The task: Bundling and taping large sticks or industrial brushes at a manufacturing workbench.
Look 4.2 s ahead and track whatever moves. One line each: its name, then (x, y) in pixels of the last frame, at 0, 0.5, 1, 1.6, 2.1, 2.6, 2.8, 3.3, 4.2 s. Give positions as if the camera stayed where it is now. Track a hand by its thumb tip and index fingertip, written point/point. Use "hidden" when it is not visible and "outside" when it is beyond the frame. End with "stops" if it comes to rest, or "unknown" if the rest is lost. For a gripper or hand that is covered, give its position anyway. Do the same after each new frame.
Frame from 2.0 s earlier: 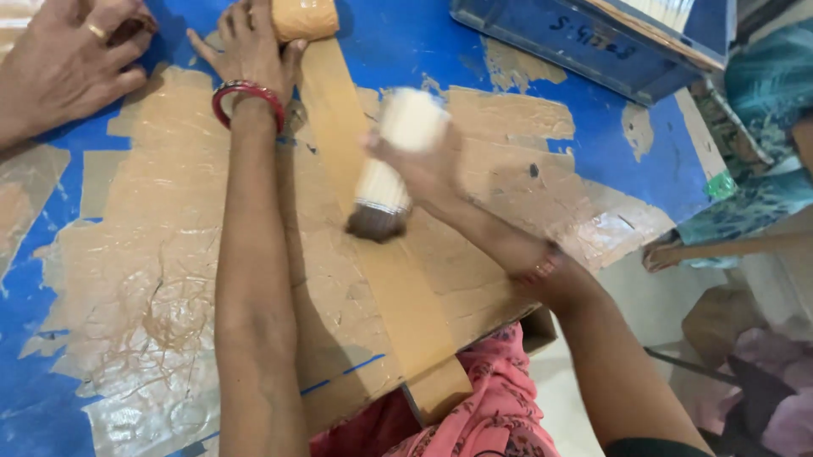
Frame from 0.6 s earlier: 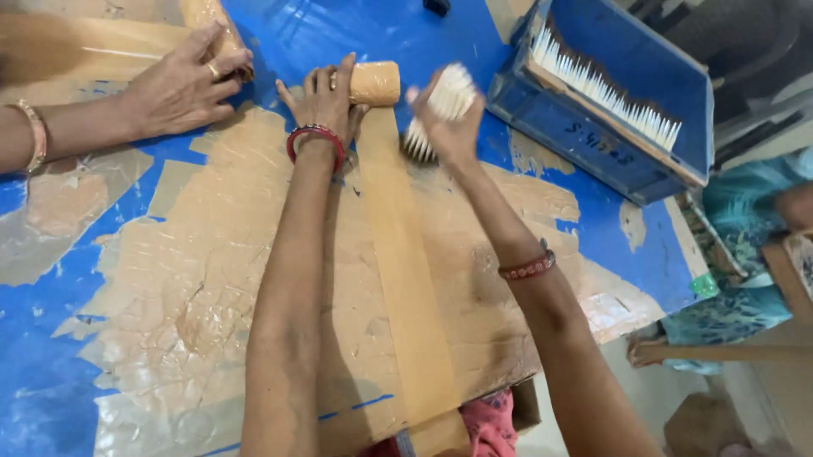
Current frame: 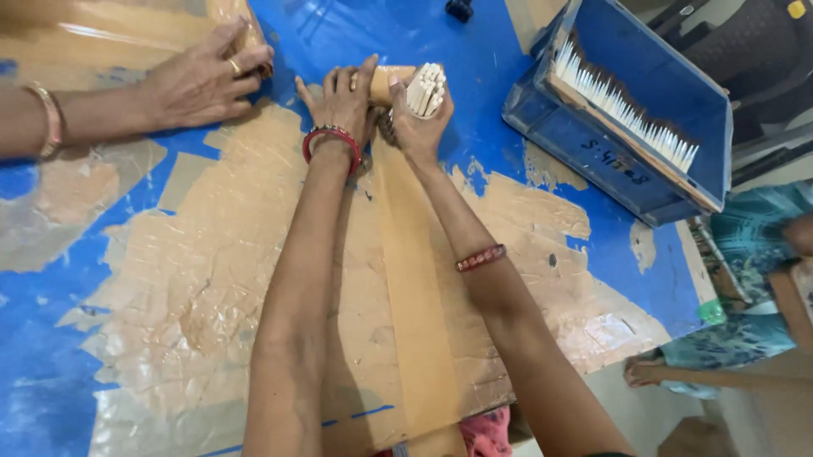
bundle of wooden-handled brushes: (415, 102) (421, 138) (426, 152) (531, 421) (441, 243) (409, 112) (423, 135) (479, 419) (508, 288)
right hand: (402, 74)/(430, 69) (396, 127)/(409, 127) (412, 115)/(428, 122) (490, 436)/(501, 449) (429, 231)/(436, 221) (387, 88)/(406, 99) (405, 119)/(421, 125) (513, 431)/(496, 443) (474, 303)/(472, 290)

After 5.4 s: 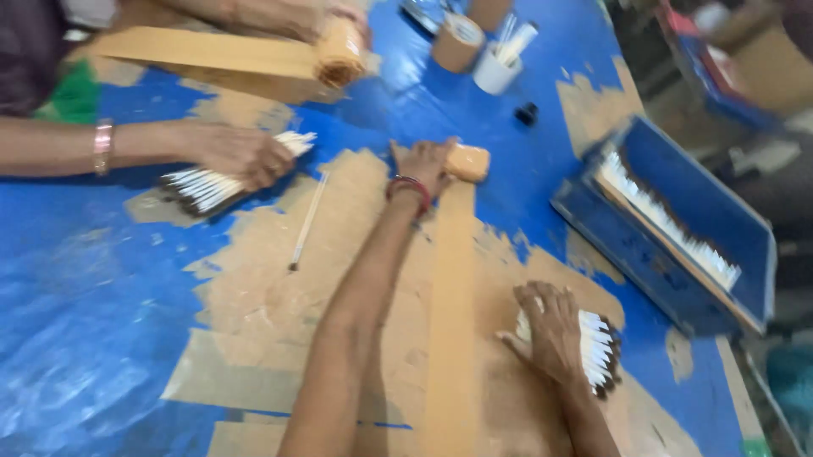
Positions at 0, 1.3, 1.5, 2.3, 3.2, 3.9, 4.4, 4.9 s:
bundle of wooden-handled brushes: (569, 343) (571, 324) stops
bundle of wooden-handled brushes: hidden hidden (613, 176) (613, 171) (692, 182) (691, 176) (565, 213) (519, 212)
right hand: (494, 328)/(521, 284) (596, 186)/(625, 173) (595, 183)/(620, 183) (594, 187)/(616, 183) (680, 164)/(698, 166) (680, 162)/(708, 160) (531, 214)/(555, 207) (554, 223)/(546, 205)

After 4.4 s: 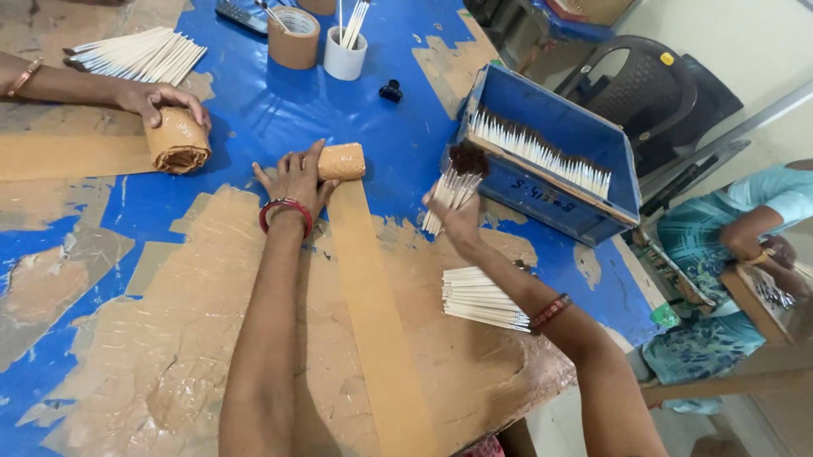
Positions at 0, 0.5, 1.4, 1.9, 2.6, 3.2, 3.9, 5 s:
bundle of wooden-handled brushes: (453, 188) (412, 201) (350, 175) (352, 183) (436, 393) (428, 374) (354, 181) outside
right hand: (424, 199)/(443, 185) (446, 201)/(434, 187) (325, 138)/(344, 144) (333, 155)/(355, 168) (444, 416)/(463, 407) (415, 396)/(428, 419) (335, 156)/(348, 161) outside

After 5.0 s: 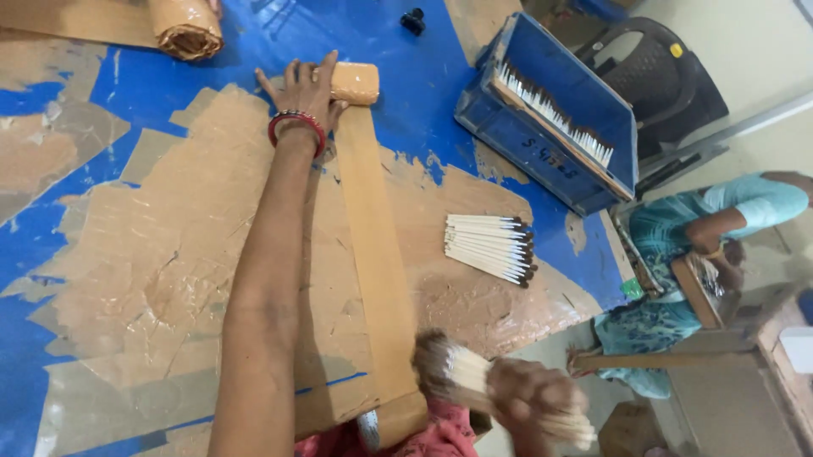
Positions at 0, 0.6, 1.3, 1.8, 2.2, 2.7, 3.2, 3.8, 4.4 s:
bundle of wooden-handled brushes: (498, 387) (414, 233) (387, 107) (446, 368) (443, 370) (399, 141) (387, 143) (515, 381) (426, 233)
left hand: (342, 105)/(330, 51) (341, 100)/(328, 48) (343, 104)/(332, 51) (341, 104)/(329, 52) (344, 101)/(333, 47) (344, 102)/(331, 49) (342, 104)/(331, 51) (333, 104)/(344, 63) (340, 111)/(351, 61)
right hand: (511, 416)/(524, 420) (408, 202)/(425, 197) (363, 96)/(375, 74) (449, 398)/(469, 392) (434, 375)/(457, 375) (360, 138)/(375, 124) (369, 130)/(395, 121) (495, 385)/(507, 386) (409, 219)/(419, 200)

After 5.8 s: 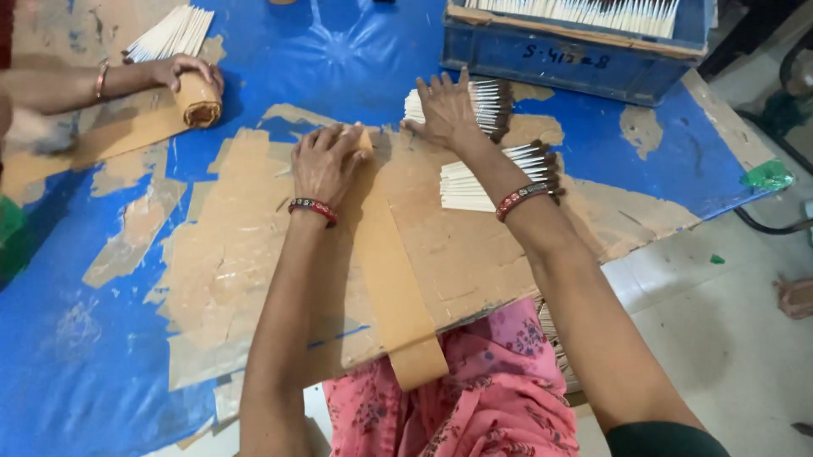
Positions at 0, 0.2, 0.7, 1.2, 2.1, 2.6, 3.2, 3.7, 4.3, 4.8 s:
wound wad of brown tape: (354, 142) (358, 176) (372, 235) (406, 283) (420, 336) (413, 347) (349, 178) (334, 123) (328, 118) (332, 106)
roll of brown packing tape: (418, 362) (418, 362) (418, 362) (418, 362) (438, 396) (433, 391) (431, 389) (446, 410) (428, 375) (446, 404)
left hand: (361, 153)/(355, 129) (360, 160)/(354, 149) (384, 226)/(360, 220) (416, 292)/(404, 270) (454, 350)/(437, 297) (425, 380)/(410, 311) (354, 197)/(340, 153) (340, 139)/(324, 103) (332, 140)/(314, 99) (336, 127)/(310, 92)
right hand: (399, 125)/(419, 80) (387, 142)/(398, 92) (484, 341)/(457, 342) (469, 369)/(471, 364) (444, 403)/(436, 395) (440, 390)/(428, 384) (457, 437)/(440, 403) (481, 436)/(460, 407) (432, 399)/(425, 376) (452, 425)/(440, 392)

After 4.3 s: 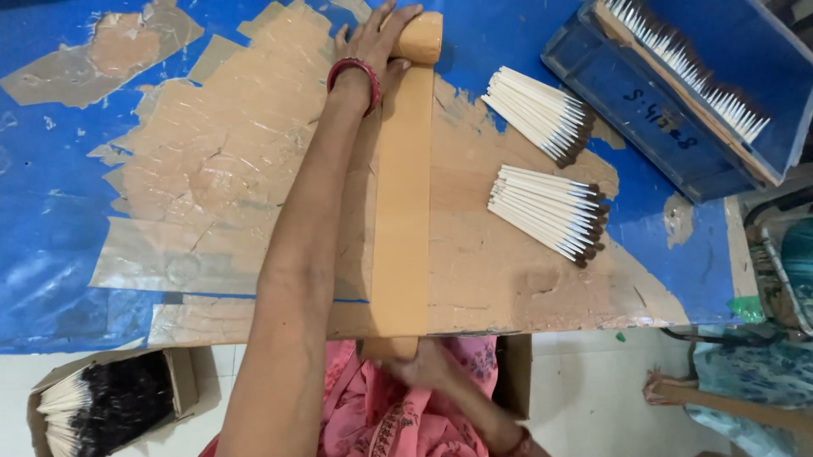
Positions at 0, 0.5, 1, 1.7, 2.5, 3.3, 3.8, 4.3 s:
bundle of wooden-handled brushes: (549, 211) (549, 211) (549, 211) (539, 204) (573, 229) (529, 190) (434, 237) (441, 136)
wound wad of brown tape: (414, 37) (423, 25) (426, 28) (440, 41) (442, 37) (446, 35) (431, 38) (442, 35)
roll of brown packing tape: (389, 348) (409, 389) (395, 354) (390, 343) stops
left hand: (403, 64)/(413, 7) (413, 52)/outside (420, 53)/outside (429, 67)/(432, 9) (432, 66)/(432, 9) (434, 61)/(434, 4) (424, 63)/(422, 8) (430, 57)/(409, 18)
right hand: (382, 371)/(380, 345) (404, 409)/(399, 370) (403, 383)/(407, 348) (523, 237)/(535, 163) (551, 225)/(547, 215) (482, 229)/(481, 222) (514, 271)/(519, 271) (520, 125)/(491, 99)

